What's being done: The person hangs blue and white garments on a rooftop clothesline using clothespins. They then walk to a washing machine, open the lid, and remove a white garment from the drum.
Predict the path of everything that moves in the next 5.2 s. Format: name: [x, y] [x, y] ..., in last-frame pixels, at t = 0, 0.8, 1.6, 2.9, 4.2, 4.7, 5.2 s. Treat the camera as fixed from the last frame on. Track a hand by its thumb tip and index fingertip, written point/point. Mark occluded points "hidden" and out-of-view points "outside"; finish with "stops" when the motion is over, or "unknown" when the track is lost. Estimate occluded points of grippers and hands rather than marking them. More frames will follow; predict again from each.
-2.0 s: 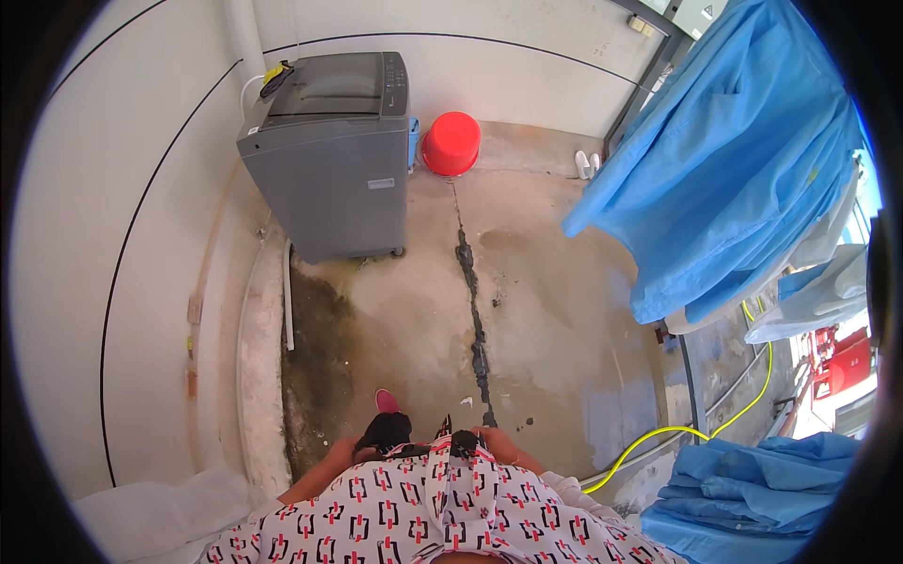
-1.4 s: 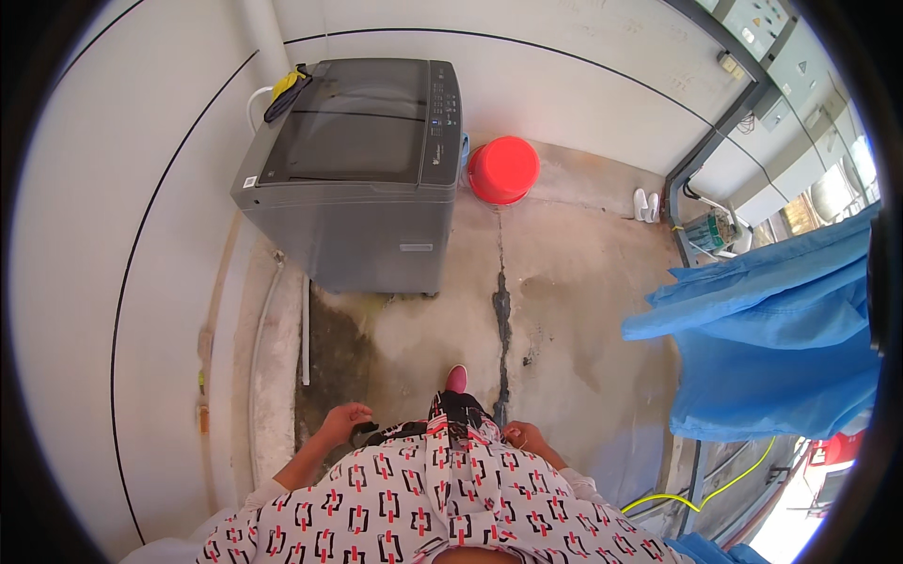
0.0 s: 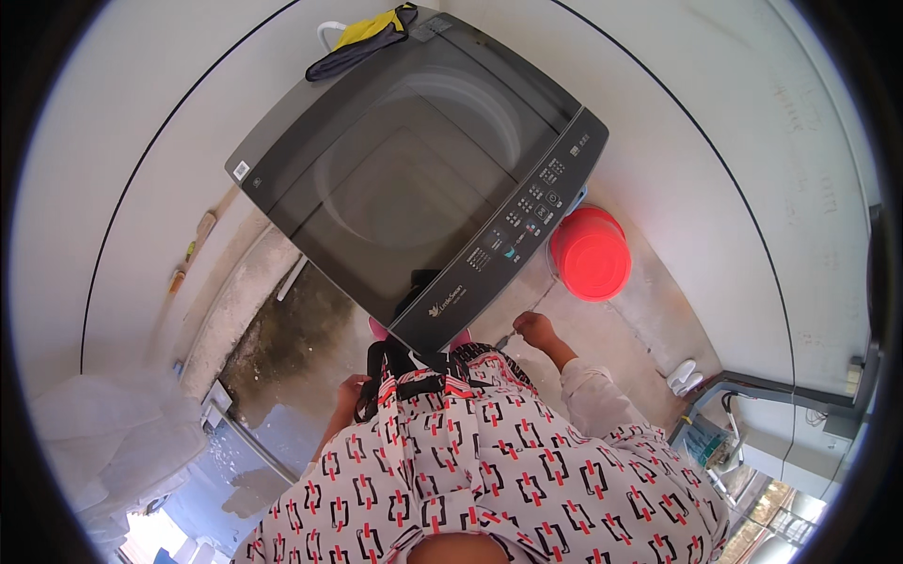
left hand: [365, 385]/[366, 379] [408, 286]/[386, 243] [329, 333]/[319, 329] [438, 360]/[438, 359] [383, 406]/[380, 413] [376, 381]/[373, 382] [400, 391]/[402, 389]
right hand: [518, 327]/[515, 329] [532, 333]/[529, 334] [531, 339]/[528, 340] [477, 349]/[478, 351] [484, 353]/[485, 351] [507, 344]/[510, 344] [541, 371]/[537, 380]

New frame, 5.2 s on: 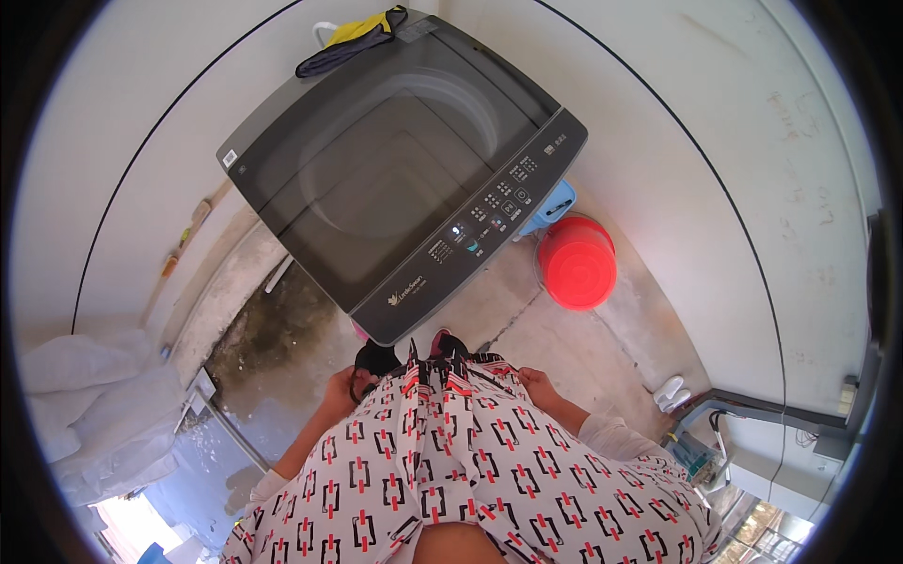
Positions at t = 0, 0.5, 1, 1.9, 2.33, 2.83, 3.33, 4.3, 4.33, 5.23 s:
left hand: [367, 382]/[369, 380] [364, 397]/[369, 404] [369, 396]/[374, 404] [385, 399]/[396, 396] [393, 390]/[401, 390] [408, 392]/[421, 394] [451, 396]/[449, 393] [386, 393]/[396, 401] [377, 393]/[387, 400] [335, 475]/[341, 477]
right hand: [512, 374]/[508, 383] [441, 352]/[443, 353] [430, 376]/[433, 372] [412, 364]/[417, 357] [413, 363]/[417, 356] [419, 361]/[422, 354] [425, 366]/[428, 362] [425, 365]/[427, 359] [426, 365]/[427, 359] [425, 355]/[431, 349]

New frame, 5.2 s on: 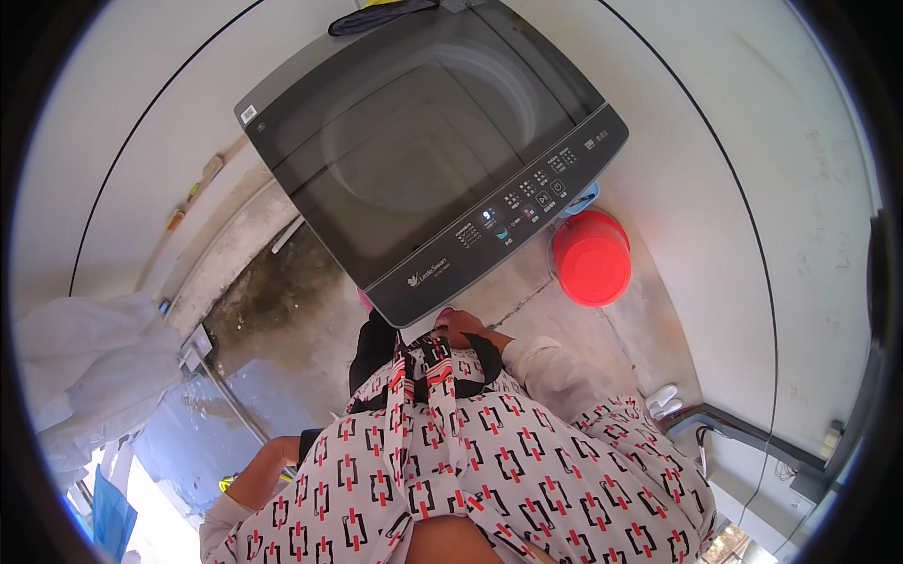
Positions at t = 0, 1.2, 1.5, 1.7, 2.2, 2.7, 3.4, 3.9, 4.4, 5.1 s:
left hand: [332, 454]/[337, 456] [409, 353]/[411, 354] [397, 357]/[396, 353] stops
right hand: [433, 335]/[439, 330] [560, 211]/[560, 208] [562, 214]/[561, 208] [561, 214]/[560, 211] [562, 216]/[561, 218] [560, 210]/[559, 207] [558, 211]/[557, 202] [559, 212]/[558, 207] stops

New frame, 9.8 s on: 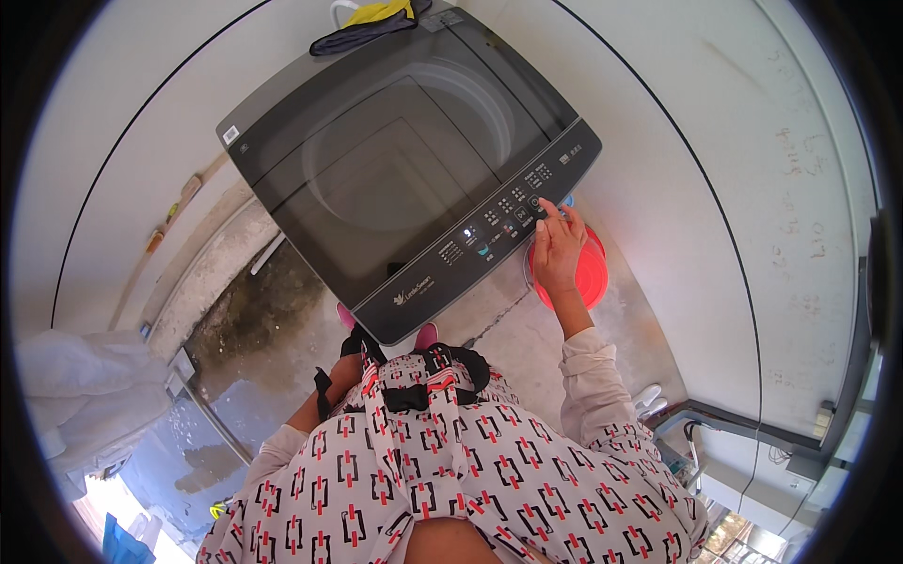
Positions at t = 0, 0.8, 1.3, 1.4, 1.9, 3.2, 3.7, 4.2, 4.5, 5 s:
left hand: [372, 370]/[371, 363] [372, 374]/[375, 373] [394, 373]/[389, 378] [388, 366]/[386, 371] [365, 389]/[363, 390] [367, 377]/[370, 381] [380, 350]/[380, 357] [381, 358]/[380, 362] stops
right hand: [541, 225]/[541, 228] [541, 249]/[541, 249] [500, 395]/[493, 410] [501, 404]/[494, 419] [482, 413]/[485, 423] [532, 253]/[528, 255] [513, 273]/[510, 274] [514, 267]/[511, 268] [512, 271]/[509, 270] [509, 274]/[506, 273]

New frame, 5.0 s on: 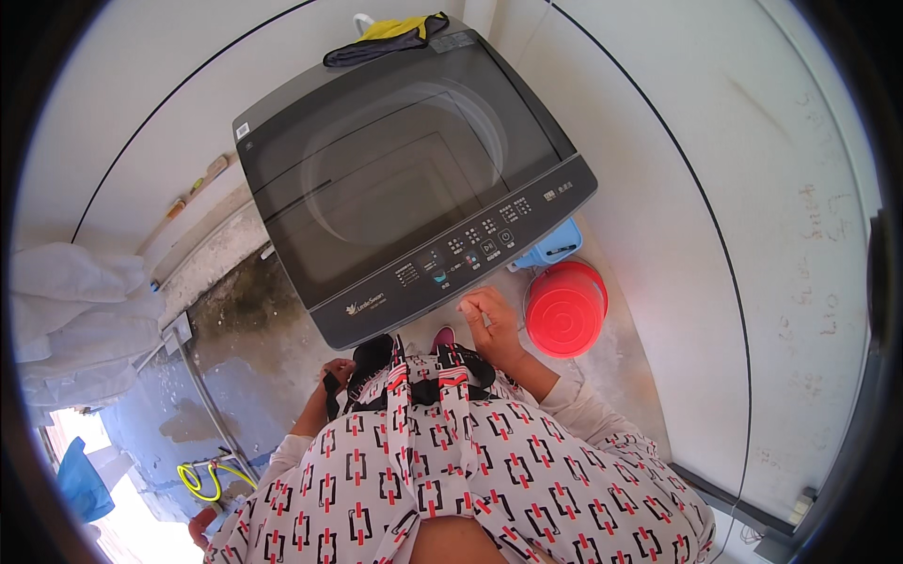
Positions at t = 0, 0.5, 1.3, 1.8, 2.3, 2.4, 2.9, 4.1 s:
right hand: [466, 306]/[464, 305] [465, 306]/[463, 304] [467, 301]/[466, 300] [466, 299]/[466, 299] [465, 299]/[465, 299] [465, 299]/[464, 299] [507, 260]/[509, 257] [507, 262]/[509, 262]

